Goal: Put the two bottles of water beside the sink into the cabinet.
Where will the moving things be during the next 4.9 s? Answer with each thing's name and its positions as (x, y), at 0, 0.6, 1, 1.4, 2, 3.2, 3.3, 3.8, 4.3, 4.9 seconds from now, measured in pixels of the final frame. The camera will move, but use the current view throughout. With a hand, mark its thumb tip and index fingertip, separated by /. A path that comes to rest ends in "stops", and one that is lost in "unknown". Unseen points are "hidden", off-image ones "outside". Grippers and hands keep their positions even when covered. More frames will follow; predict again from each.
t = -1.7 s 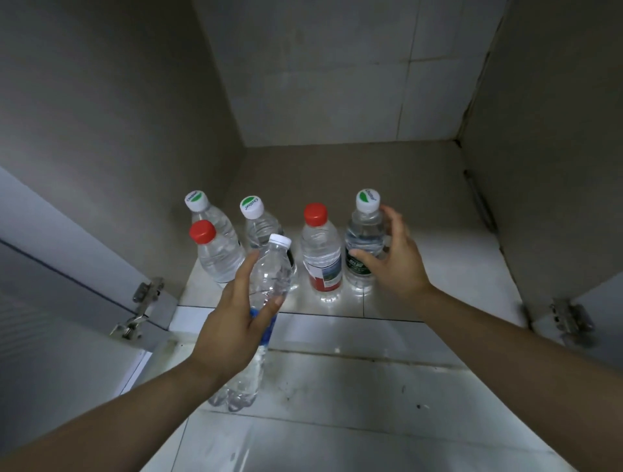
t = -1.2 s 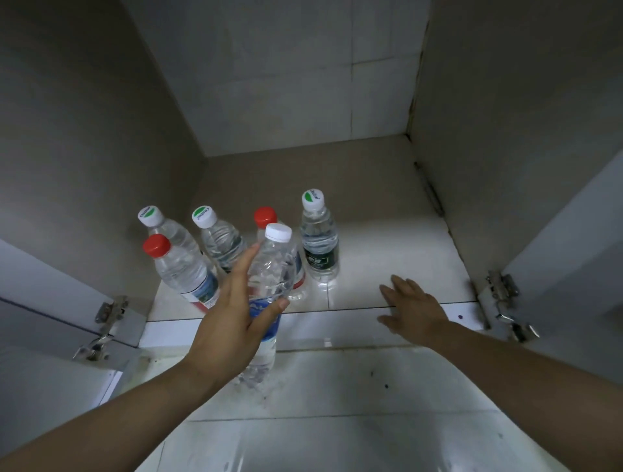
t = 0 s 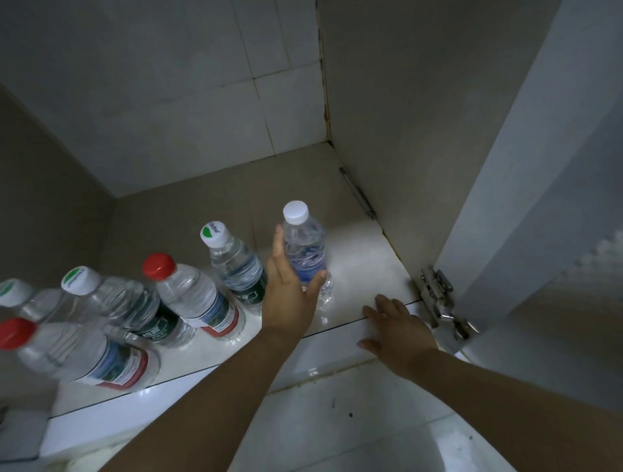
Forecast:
red-capped water bottle: (83, 355) (83, 355) (83, 355) (81, 356) (45, 366) (42, 371) (42, 371) (33, 375) (30, 357) (27, 364)
red-capped water bottle: (195, 299) (195, 299) (195, 299) (195, 299) (195, 299) (195, 299) (195, 299) (189, 304) (137, 322) (109, 328)
green-label water bottle: (131, 308) (131, 308) (131, 308) (118, 319) (84, 319) (63, 294) (35, 290) stops
clear water bottle with green-and-white cap: (54, 308) (54, 308) (54, 308) (54, 308) (54, 308) (53, 303) (41, 306) outside stops
left hand: (326, 271)/(279, 223) (186, 356)/(190, 313) (3, 336)/outside (27, 349)/(19, 317) outside (43, 277)/(37, 255) (37, 282)/(27, 258) outside outside outside
right hand: (358, 336)/(362, 303) (228, 313)/(230, 274) (64, 313)/(59, 265) (62, 300)/(61, 269) (47, 283)/(39, 261) (85, 262)/(69, 234) (79, 264)/(70, 230) (149, 291)/(138, 264) (85, 306)/(84, 274) (60, 310)/(47, 274)

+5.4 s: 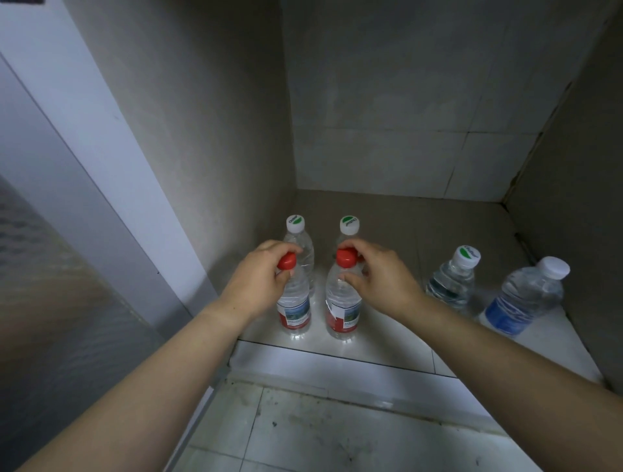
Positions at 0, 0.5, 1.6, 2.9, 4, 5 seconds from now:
blue-label water bottle with white cap: (521, 300) (521, 300) (521, 300) (521, 300) (461, 283) (393, 251)
green-label water bottle: (451, 284) (451, 284) (445, 302) (398, 303) stops
red-capped water bottle: (293, 297) (294, 295) (290, 282) stops
red-capped water bottle: (344, 296) (346, 297) (353, 300) (359, 300) (359, 300) (356, 294)
left hand: (290, 272)/(300, 250) (294, 270)/(298, 242) (357, 262)/(359, 246) (382, 257)/(380, 231) (378, 254)/(376, 238) (360, 263)/(365, 246)
right hand: (339, 275)/(338, 246) (340, 275)/(341, 249) (441, 270)/(433, 250) (435, 267)/(435, 235) (481, 243)/(475, 227) (399, 236)/(394, 223)

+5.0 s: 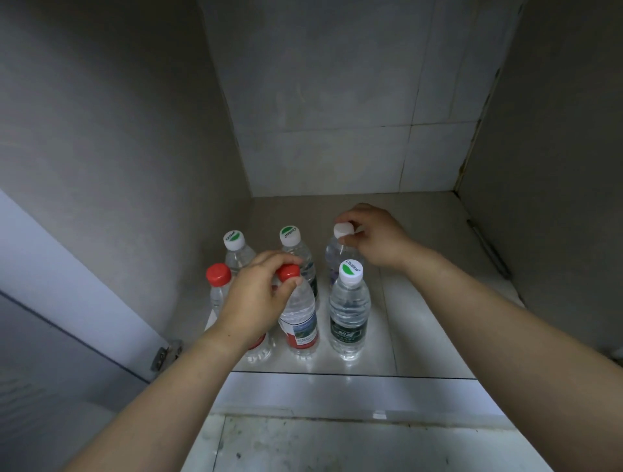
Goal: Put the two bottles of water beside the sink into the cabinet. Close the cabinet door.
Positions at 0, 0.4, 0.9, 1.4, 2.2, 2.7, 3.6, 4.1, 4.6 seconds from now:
right hand: (342, 241)/(337, 229) (337, 244)/(335, 226) (338, 252)/(330, 232) (335, 248)/(332, 230) (334, 244)/(330, 229) (332, 236)/(338, 216) unknown

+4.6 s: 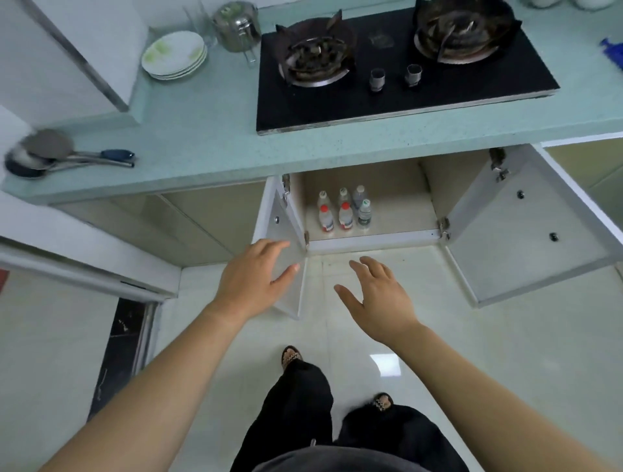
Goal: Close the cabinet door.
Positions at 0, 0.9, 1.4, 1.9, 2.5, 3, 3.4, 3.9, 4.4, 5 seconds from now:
cabinet door with white edge: (280, 238) (280, 238) (272, 240) (286, 252) (327, 229) (340, 223) (344, 220) (317, 210) stops
left hand: (295, 264)/(287, 242) (211, 238)/(222, 229) (242, 222)/(256, 214) (265, 228)/(271, 221) (321, 201)/(324, 196) (324, 208)/(331, 181) (336, 200)/(333, 176) (482, 206)/(466, 188) outside outside
right hand: (339, 284)/(352, 259) (242, 258)/(264, 249) (244, 249)/(263, 246) (262, 264)/(268, 258) (348, 236)/(359, 224) (363, 208)/(375, 183) (368, 190)/(379, 172) (534, 232)/(554, 217) outside outside

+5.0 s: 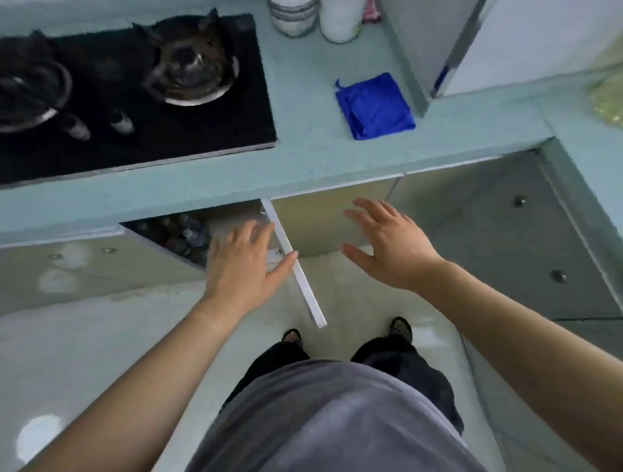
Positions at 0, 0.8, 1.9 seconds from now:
cabinet door with white edge: (292, 263) (291, 261) (238, 258)
left hand: (293, 250)/(268, 227) (311, 283)/(286, 279) (171, 284)/(171, 273)
right hand: (341, 244)/(347, 209) (307, 247)/(286, 235) (223, 259)/(213, 236)

